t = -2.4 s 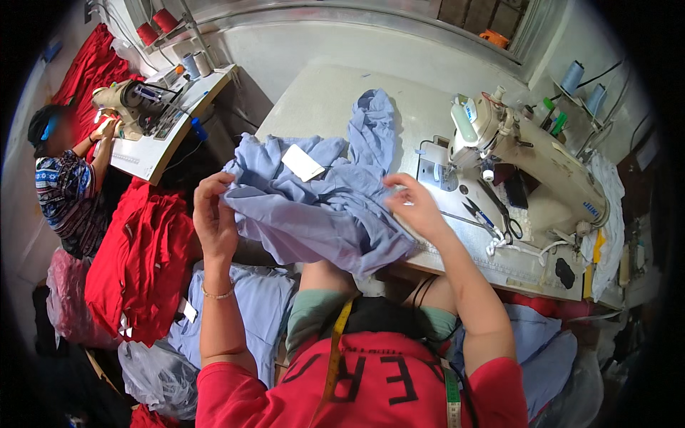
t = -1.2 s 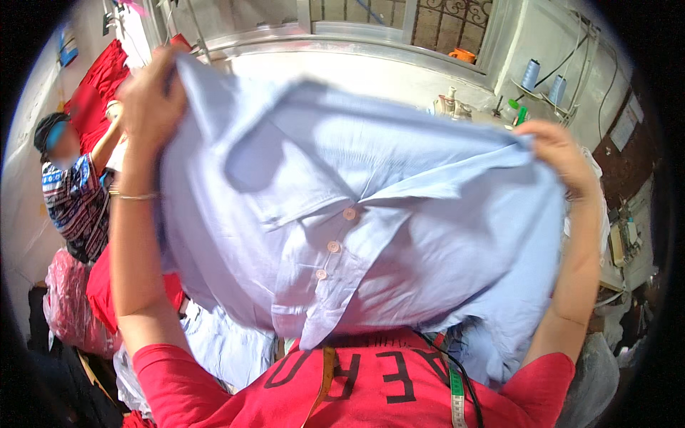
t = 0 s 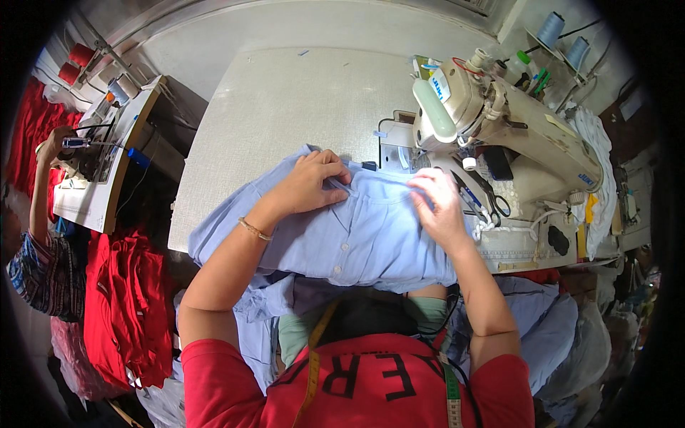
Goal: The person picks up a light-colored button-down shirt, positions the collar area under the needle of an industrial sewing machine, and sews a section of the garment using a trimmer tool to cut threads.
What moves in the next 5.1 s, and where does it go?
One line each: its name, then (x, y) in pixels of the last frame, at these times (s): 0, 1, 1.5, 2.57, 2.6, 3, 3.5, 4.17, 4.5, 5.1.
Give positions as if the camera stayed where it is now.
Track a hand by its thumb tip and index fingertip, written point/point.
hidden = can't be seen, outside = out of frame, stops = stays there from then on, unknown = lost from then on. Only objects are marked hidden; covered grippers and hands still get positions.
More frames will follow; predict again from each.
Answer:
light blue buttoned shirt: (342, 230) (354, 233) (349, 239) (346, 234) (346, 235) (351, 239) (357, 230) stops
left hand: (342, 198)/(346, 184) (349, 259)/(354, 239) (347, 278)/(347, 257) (352, 274)/(348, 256) (352, 273)/(348, 255) (343, 259)/(336, 246) (350, 254)/(347, 230) stops
right hand: (413, 196)/(414, 186) (359, 199)/(366, 198) (355, 197)/(363, 194) (342, 197)/(348, 192) (342, 198)/(347, 192) (343, 198)/(347, 189) (354, 193)/(348, 185) (356, 208)/(359, 196) (354, 200)/(359, 190) (359, 199)/(359, 193)

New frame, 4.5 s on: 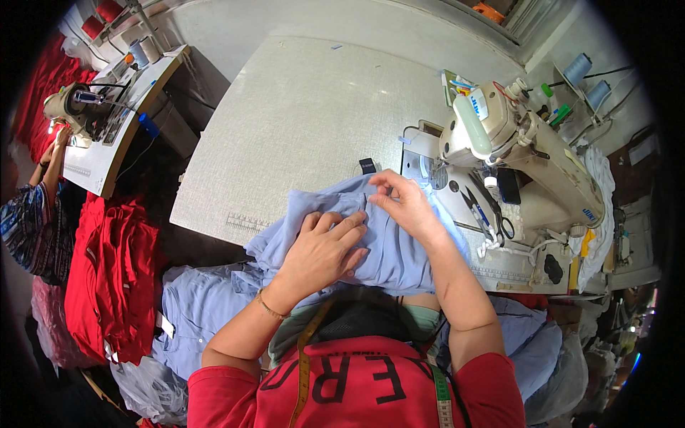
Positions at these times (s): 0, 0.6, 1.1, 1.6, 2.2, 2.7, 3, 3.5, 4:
light blue buttoned shirt: (370, 235) (370, 235) (371, 237) (371, 240) (353, 239) (347, 237) (347, 246) (297, 258) (213, 284)
left hand: (361, 254)/(361, 232) (361, 253)/(360, 233) (360, 253)/(362, 233) (359, 253)/(362, 236) (286, 247)/(282, 234) (259, 229)/(258, 219) (280, 274)/(291, 270) (219, 251)/(237, 235) (85, 289)/(95, 262)
right hand: (370, 200)/(376, 191) (376, 200)/(375, 194) (368, 194)/(369, 191) (366, 191)/(367, 189) (370, 185)/(367, 184) (370, 184)/(368, 183) (365, 193)/(364, 187) (395, 338)/(386, 337) (340, 278)/(337, 258)

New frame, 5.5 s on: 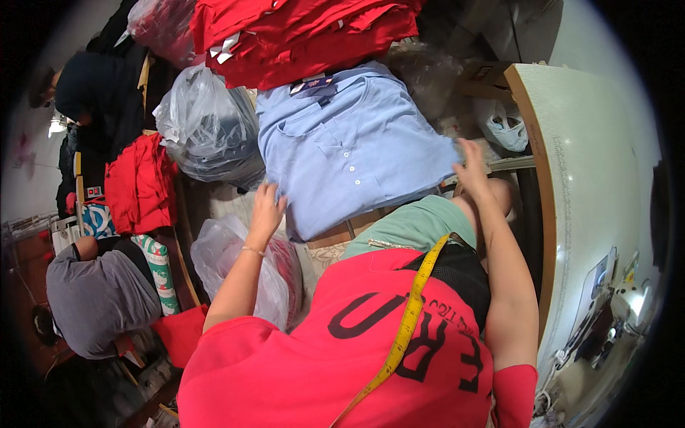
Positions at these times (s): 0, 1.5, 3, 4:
light blue buttoned shirt: (348, 150) (351, 141) (353, 145) (384, 143)
left hand: (285, 200)/(277, 185) (309, 133)/(307, 127) (345, 154)/(334, 126) (349, 172)/(345, 155)
right hand: (455, 162)/(459, 142) (386, 215)/(368, 196) (392, 216)/(379, 201) (507, 306)/(516, 283)

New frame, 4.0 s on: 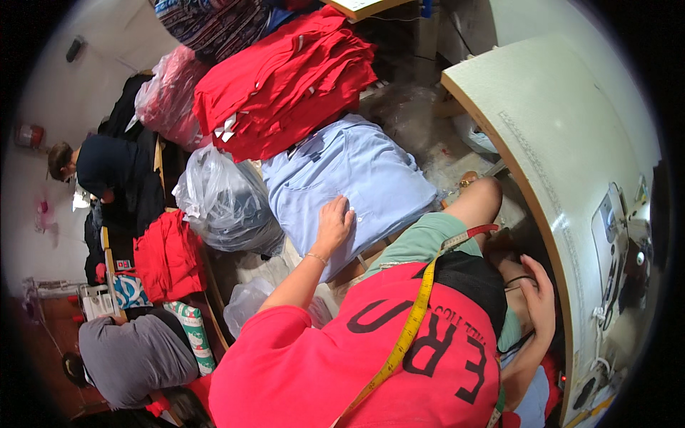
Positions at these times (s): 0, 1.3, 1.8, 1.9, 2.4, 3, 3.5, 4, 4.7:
light blue buttoned shirt: hidden (505, 427) (479, 421) (480, 420) (490, 422) outside hidden hidden (537, 163)
left hand: (351, 213)/(344, 199) (542, 271)/(551, 280) (551, 254)/(560, 261) (548, 260)/(556, 268) (535, 282)/(544, 292) (529, 358)/(551, 353) (604, 278)/(632, 271) unknown
right hand: (523, 284)/(525, 260) (527, 412)/(525, 414) outside outside outside unknown

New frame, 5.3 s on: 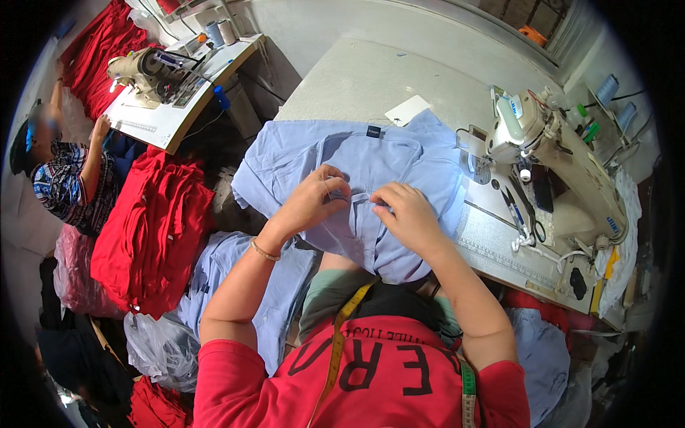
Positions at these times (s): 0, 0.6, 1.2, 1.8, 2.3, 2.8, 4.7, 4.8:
left hand: (343, 204)/(345, 196) (342, 209)/(346, 198) (349, 205)/(345, 204) (352, 212)/(349, 212) (351, 214)/(351, 212) (353, 218)/(351, 215) (336, 195)/(334, 194) (335, 191)/(335, 187)
right hand: (377, 211)/(377, 201) (362, 205)/(362, 198) (365, 203)/(367, 196) (360, 216)/(361, 210) (360, 217)/(356, 215) (363, 218)/(356, 215) (409, 168)/(414, 147) (342, 181)/(359, 145)

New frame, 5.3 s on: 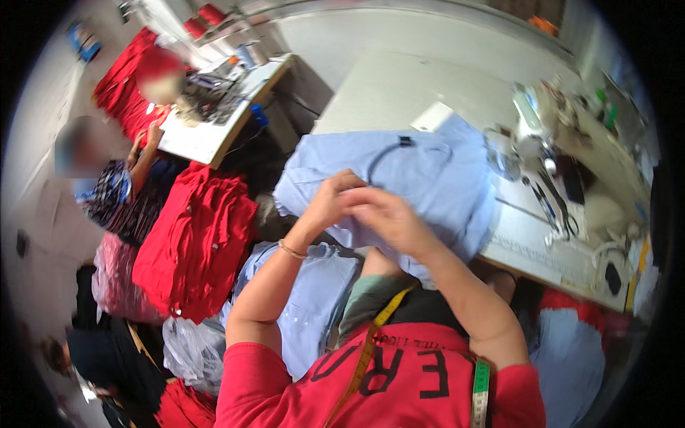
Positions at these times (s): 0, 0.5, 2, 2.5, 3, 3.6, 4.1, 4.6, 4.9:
light blue buttoned shirt: (391, 184) (358, 185) (414, 71) (435, 195) (439, 201) (450, 203) stops
left hand: (366, 195)/(365, 192) (379, 121)/(377, 116) outside (492, 181)/(492, 177) (491, 178)/(489, 173) (497, 184)/(495, 178) (495, 183)/(492, 179) stops
right hand: (360, 214)/(348, 212) (406, 225)/(396, 188) (467, 23)/(437, 23) (495, 226)/(463, 218) (516, 246)/(509, 231) (503, 211)/(505, 196) (502, 212)/(508, 190) stops

